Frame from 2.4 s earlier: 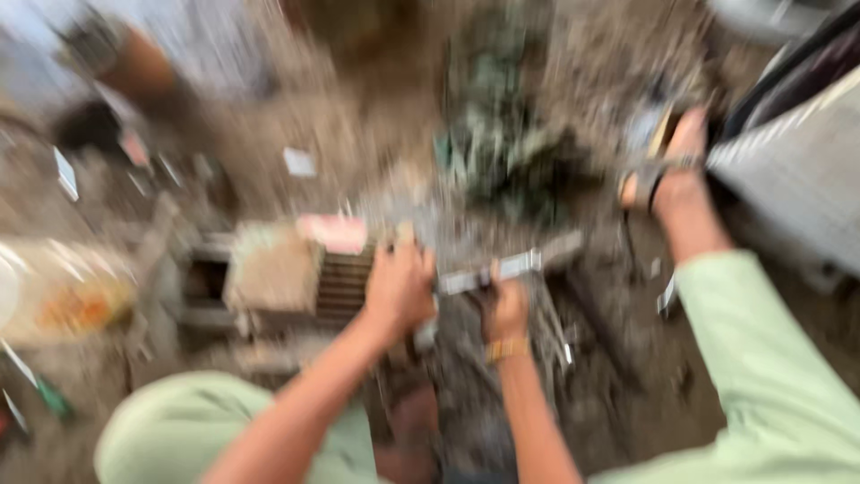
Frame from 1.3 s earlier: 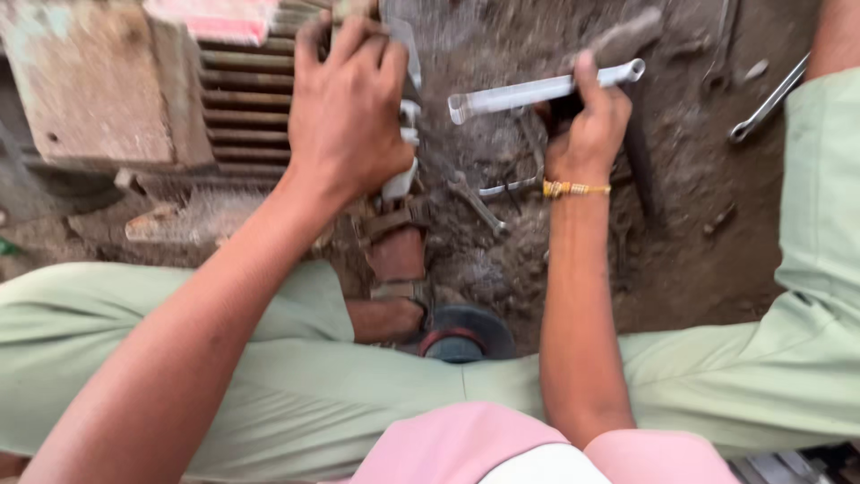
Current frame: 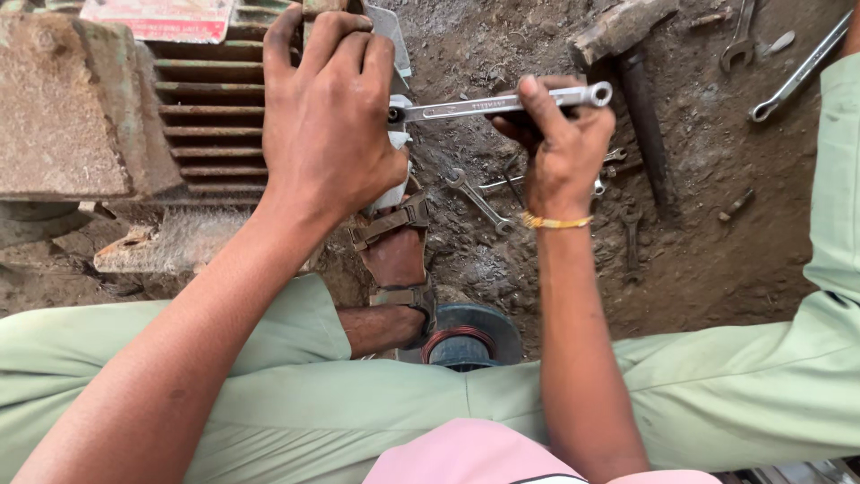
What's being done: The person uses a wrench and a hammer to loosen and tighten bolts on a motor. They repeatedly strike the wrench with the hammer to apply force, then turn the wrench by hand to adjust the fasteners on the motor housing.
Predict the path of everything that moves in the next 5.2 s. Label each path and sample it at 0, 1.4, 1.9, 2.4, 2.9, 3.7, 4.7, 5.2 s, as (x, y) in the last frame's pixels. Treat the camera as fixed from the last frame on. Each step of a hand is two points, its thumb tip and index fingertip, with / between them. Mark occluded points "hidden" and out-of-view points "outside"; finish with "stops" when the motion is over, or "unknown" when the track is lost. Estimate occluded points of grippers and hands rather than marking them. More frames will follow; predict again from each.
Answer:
long silver ring wrench: (500, 104) (451, 17) (459, 27) (453, 30) (460, 18) (453, 29) (481, 45) (593, 36)
right hand: (528, 79)/(523, 88) outside outside outside outside outside (482, 9)/(480, 34) outside/(609, 13)

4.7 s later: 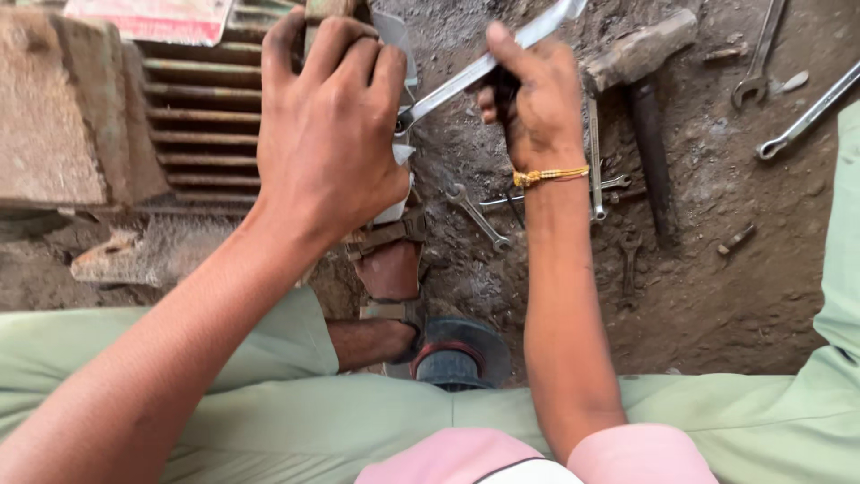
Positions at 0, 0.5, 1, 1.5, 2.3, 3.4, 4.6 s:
long silver ring wrench: (489, 62) (606, 65) (523, 196) (497, 208) (470, 165) (480, 141) (479, 141)
right hand: (492, 26)/(489, 50) (642, 29)/(624, 43) (515, 245)/(523, 214) (500, 216)/(497, 207) (468, 169)/(471, 176) (480, 141)/(495, 151) (482, 136)/(492, 145)

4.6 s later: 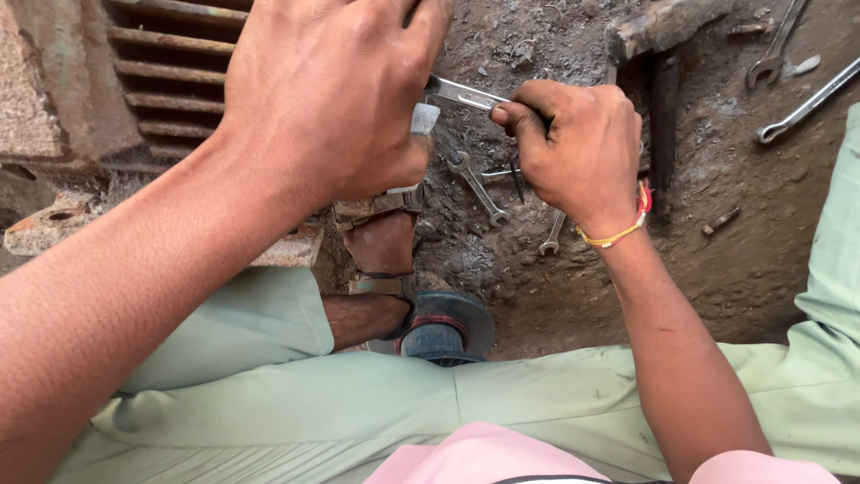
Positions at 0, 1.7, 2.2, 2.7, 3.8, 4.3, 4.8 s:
long silver ring wrench: (500, 105) (498, 2) (491, 37) (525, 71) (491, 135) (502, 105) (502, 98)
left hand: (401, 120)/(426, 19) (402, 105)/(428, 16) (394, 110)/(418, 23) (402, 123)/(416, 27) (393, 111)/(411, 31) (387, 102)/(406, 27) (387, 112)/(408, 30)
right hand: (505, 100)/(512, 110) (485, 30)/outside (482, 47)/(511, 19) (527, 74)/(541, 71) (498, 133)/(504, 148) (505, 108)/(514, 116) (506, 112)/(514, 89)

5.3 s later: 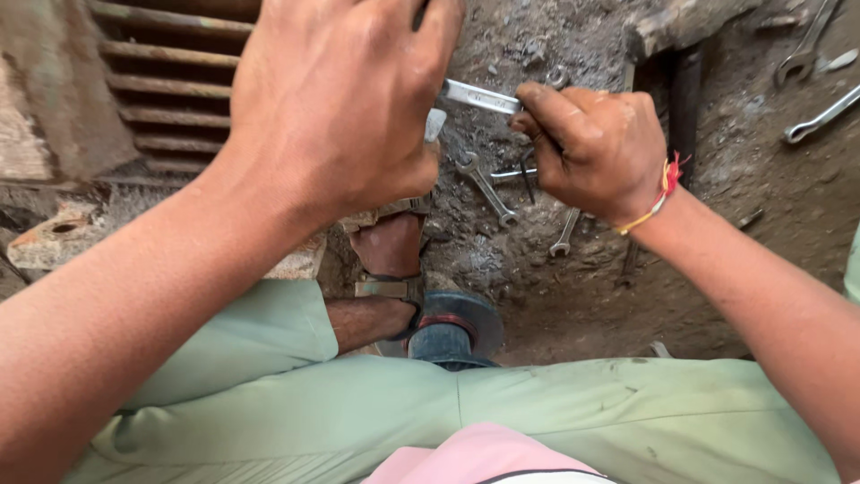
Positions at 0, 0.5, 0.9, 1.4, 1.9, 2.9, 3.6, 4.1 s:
long silver ring wrench: (513, 105) (515, 41) (464, 93) (551, 153) (559, 141) (473, 149) (539, 130) (479, 130)
left hand: (401, 115)/(425, 29) (403, 152)/(417, 55) (441, 94)/outside (598, 201)/(690, 96) (370, 68)/outside (390, 220)/(383, 212) (399, 228)/(388, 198) (398, 227)/(385, 183)
right hand: (527, 119)/(534, 99) (529, 47)/(559, 18) (496, 119)/(491, 114) (552, 175)/(559, 148) (522, 157)/(536, 144) (493, 162)/(492, 153) (524, 147)/(505, 162) (492, 168)/(496, 170)

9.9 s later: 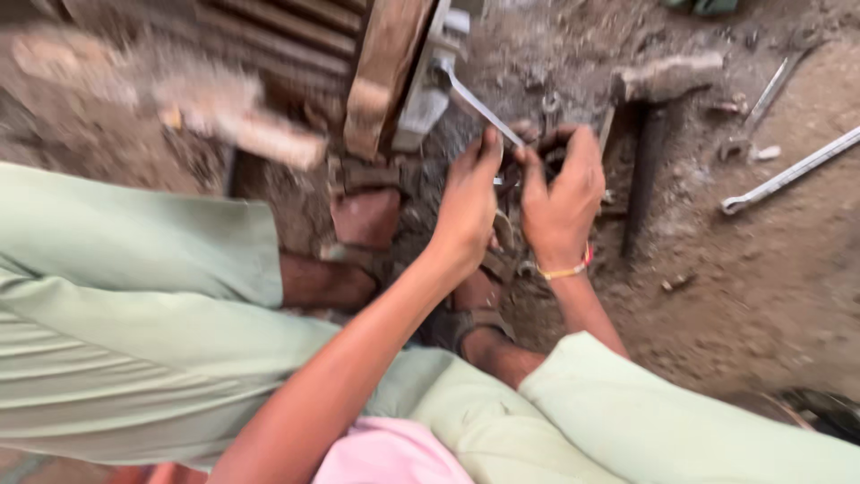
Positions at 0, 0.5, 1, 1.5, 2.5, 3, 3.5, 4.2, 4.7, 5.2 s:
long silver ring wrench: (489, 116) (549, 121) (567, 118) (640, 176) (561, 124) (547, 131) (536, 129) (565, 13) outside outside
heavy hammer with dark handle: (650, 141) (673, 130) (680, 97) (598, 119) (645, 100) stops
left hand: (492, 125)/(517, 138) (530, 107)/(572, 127) (562, 105)/(586, 126) (630, 118)/(602, 108) (550, 103)/(579, 126) (458, 91)/outside (436, 95)/(469, 30) (443, 97)/(465, 45) (439, 77)/(464, 16) (425, 58)/(452, 21)
right hand: (534, 146)/(560, 141) (636, 150)/(672, 141) (642, 148)/(667, 110) (629, 125)/(635, 105) (645, 129)/(668, 150) (666, 110)/(627, 130) (694, 128)/(634, 142) outside unknown

